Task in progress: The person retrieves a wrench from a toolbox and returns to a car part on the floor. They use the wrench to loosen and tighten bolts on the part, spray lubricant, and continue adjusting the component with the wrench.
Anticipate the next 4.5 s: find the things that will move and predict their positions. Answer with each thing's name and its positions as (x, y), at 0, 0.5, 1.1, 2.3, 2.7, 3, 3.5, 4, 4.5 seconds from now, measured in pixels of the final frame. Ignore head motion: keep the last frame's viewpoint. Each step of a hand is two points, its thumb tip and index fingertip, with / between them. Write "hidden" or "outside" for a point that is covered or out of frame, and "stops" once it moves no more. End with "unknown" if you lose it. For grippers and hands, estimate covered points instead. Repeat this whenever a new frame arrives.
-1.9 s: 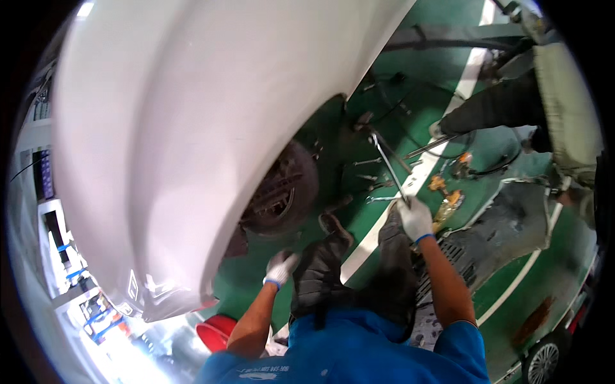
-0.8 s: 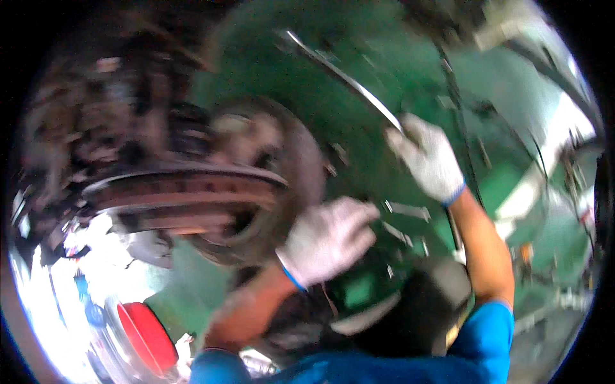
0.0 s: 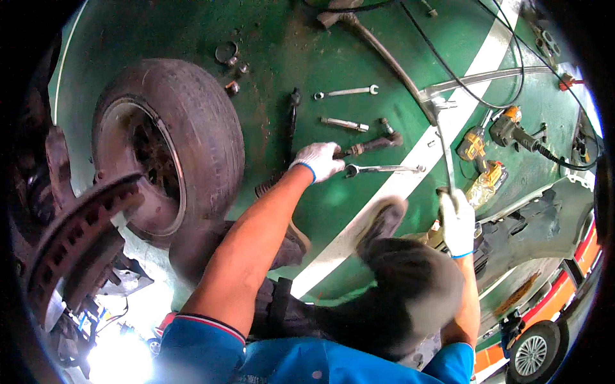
long silver combination wrench: (446, 154) (387, 190) (388, 188) (391, 193) (390, 194) (392, 195) (420, 182) (418, 168) (407, 160)
steering tie rod with rubber boot: (336, 156) (329, 161) (325, 165) (322, 174) (321, 175) (321, 176) (332, 174) stops
left hand: (343, 166)/(335, 152) (354, 160)/(348, 158) (357, 161)/(353, 162) (363, 153)/(365, 149) (361, 153)/(365, 149) (362, 152)/(365, 150) (367, 152)/(365, 156) stops
right hand: (444, 197)/(441, 193) (399, 225)/(401, 224) (398, 231)/(401, 217) (395, 233)/(398, 217) (393, 233)/(397, 217) (402, 242)/(406, 219) (460, 220)/(460, 202) (478, 184)/(472, 168) (457, 147)/(458, 130)

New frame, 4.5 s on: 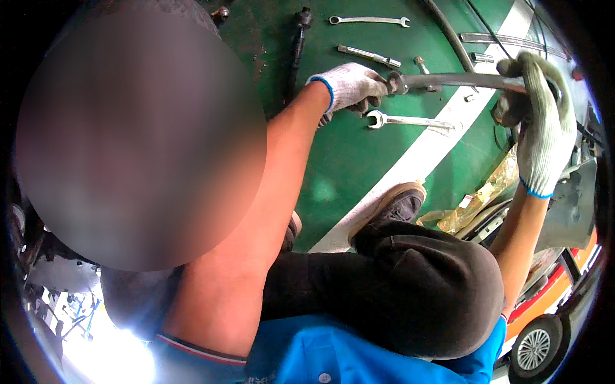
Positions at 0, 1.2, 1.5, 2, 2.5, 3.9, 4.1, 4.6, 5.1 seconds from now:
long silver combination wrench: (463, 81) (467, 109) (495, 135) (485, 165) (477, 224) outside (98, 365) (87, 345) (84, 332)
left hand: (388, 89)/(386, 94) (386, 88)/(386, 93) (389, 88)/(384, 90) (373, 68)/(371, 67) (330, 232)/(322, 198) (239, 381)/(245, 379) (189, 374)/(191, 370) (155, 349)/(157, 349) (129, 346)/(132, 344)
right hand: (531, 63)/(520, 52) (536, 137)/(530, 120) (551, 175)/(544, 163) (502, 177)/(506, 167) (478, 244)/(475, 242) outside (97, 370)/(100, 370) (88, 348)/(90, 346) (85, 336)/(86, 334)

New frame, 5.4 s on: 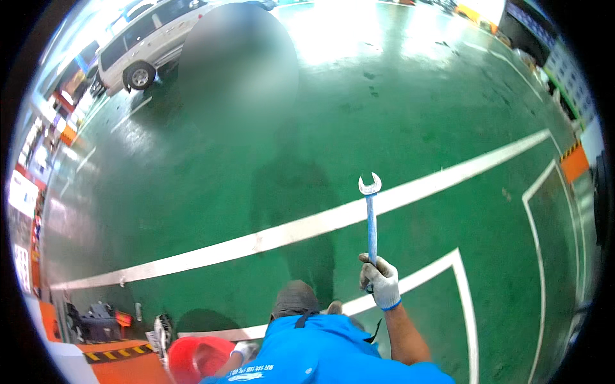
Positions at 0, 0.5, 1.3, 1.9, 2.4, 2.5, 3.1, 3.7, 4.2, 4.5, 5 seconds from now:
long silver combination wrench: (372, 226) (363, 139) (365, 57) (355, 30) (349, 17) (351, 22) hidden hidden hidden outside outside
left hand: (256, 340)/(258, 342) (258, 166)/(259, 169) (302, 89)/(300, 94) (299, 29)/(296, 32) (311, 32)/(310, 36) (310, 21)/(308, 24) (314, 13)/(313, 14) outside outside (312, 0)/(312, 2) outside
right hand: (367, 265)/(362, 257) (374, 149)/(374, 152) (370, 59)/(370, 62) (355, 51)/(355, 52) (351, 20)/(351, 21) (353, 22)/(353, 24) (351, 15)/(352, 15) (340, 2)/(340, 2) (337, 0)/(337, 1) outside outside

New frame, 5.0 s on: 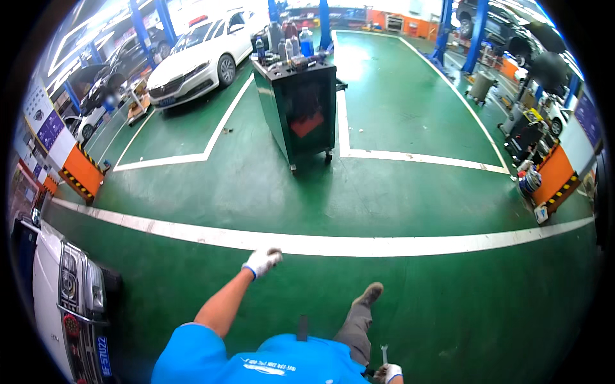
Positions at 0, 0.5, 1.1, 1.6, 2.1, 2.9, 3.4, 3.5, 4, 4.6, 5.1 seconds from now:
long silver combination wrench: (385, 362) (436, 227) (401, 81) (368, 39) (337, 30) (317, 39) stops
green tool cart drawer of wrenches: (341, 85) (341, 85) (341, 85) (326, 67) (322, 73) (326, 75) stops
left hand: (278, 259)/(278, 257) (325, 253)/(322, 259) (354, 103)/(351, 107) (343, 85)/(336, 84) (340, 86)/(336, 86) (356, 84)/(352, 85) stops
right hand: (382, 362)/(380, 365) (433, 248)/(432, 253) (410, 111)/(410, 116) (379, 68)/(378, 71) (345, 56)/(346, 58) (328, 66)/(321, 67) (326, 65)/(320, 64) (326, 66)/(320, 66) (327, 69)/(319, 70) (323, 68)/(319, 70) (299, 72)/(299, 73)

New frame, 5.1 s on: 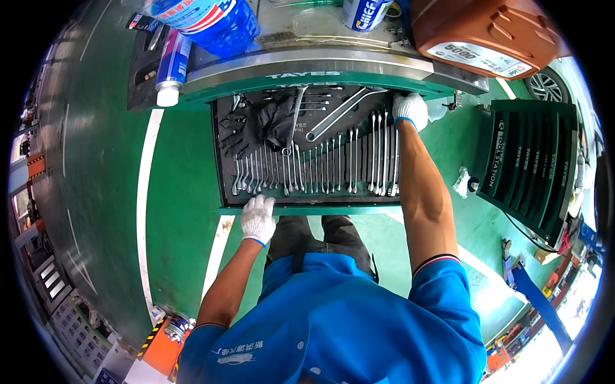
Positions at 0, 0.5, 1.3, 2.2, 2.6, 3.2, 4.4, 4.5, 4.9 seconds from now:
green tool cart drawer of wrenches: (309, 154) (312, 153) (315, 154) (298, 141) (298, 141) hidden hidden hidden hidden
larger silver combination wrench: hidden (407, 156) (385, 167) (282, 223) (165, 193) (77, 108) (59, 58) (62, 53) hidden
left hand: (269, 216)/(271, 202) (271, 215)/(271, 203) (269, 213)/(272, 200) (258, 200)/(257, 187) (167, 230)/(165, 224) (141, 209)/(143, 205) (79, 116)/(80, 117) (81, 106)/(83, 108) (63, 62)/(65, 63)
right hand: (395, 90)/(407, 99) (408, 114)/(413, 117) (381, 167)/(377, 153) (273, 225)/(272, 211) (171, 206)/(178, 205) (81, 120)/(84, 119) (58, 62)/(59, 63) (61, 55)/(63, 56) unknown

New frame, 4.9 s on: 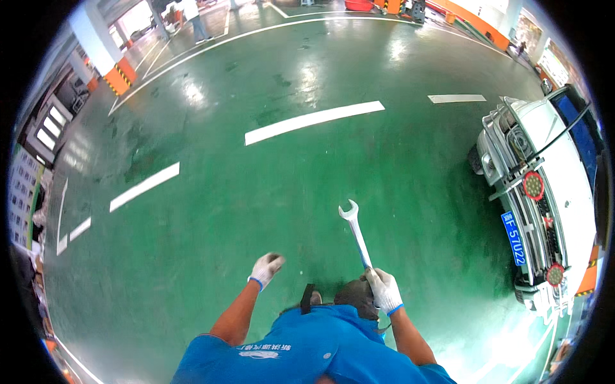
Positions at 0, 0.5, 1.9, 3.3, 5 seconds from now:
larger silver combination wrench: (363, 252) (349, 104) (332, 14) outside outside
left hand: (283, 261)/(282, 259) (332, 81)/(334, 91) (328, 11)/(329, 14) outside outside
right hand: (369, 270)/(366, 279) (361, 119)/(363, 127) (341, 15)/(342, 19) outside outside

